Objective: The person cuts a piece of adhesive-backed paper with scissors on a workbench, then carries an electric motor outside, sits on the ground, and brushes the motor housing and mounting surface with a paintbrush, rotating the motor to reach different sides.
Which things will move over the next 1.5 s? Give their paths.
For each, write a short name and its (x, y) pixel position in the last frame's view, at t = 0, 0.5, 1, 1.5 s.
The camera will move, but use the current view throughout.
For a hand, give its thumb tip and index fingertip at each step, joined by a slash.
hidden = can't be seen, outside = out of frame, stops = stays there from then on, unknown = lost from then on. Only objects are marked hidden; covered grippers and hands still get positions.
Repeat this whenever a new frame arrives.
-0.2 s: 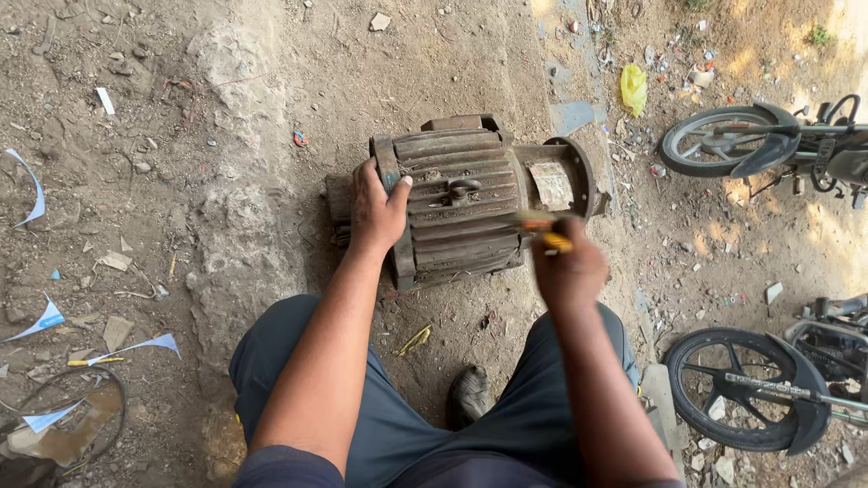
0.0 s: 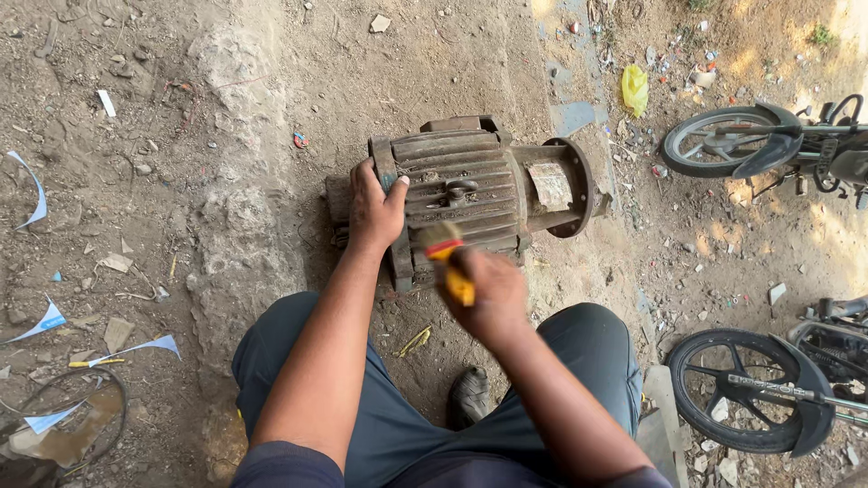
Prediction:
paintbrush with yellow handle: (450, 263) (543, 234) (500, 235) (481, 216)
left hand: (408, 171)/(379, 149) (408, 173)/(377, 149) (406, 162)/(377, 141) (395, 151)/(374, 134)
right hand: (458, 270)/(477, 260) (518, 243)/(535, 240) (490, 225)/(506, 223) (452, 216)/(471, 212)

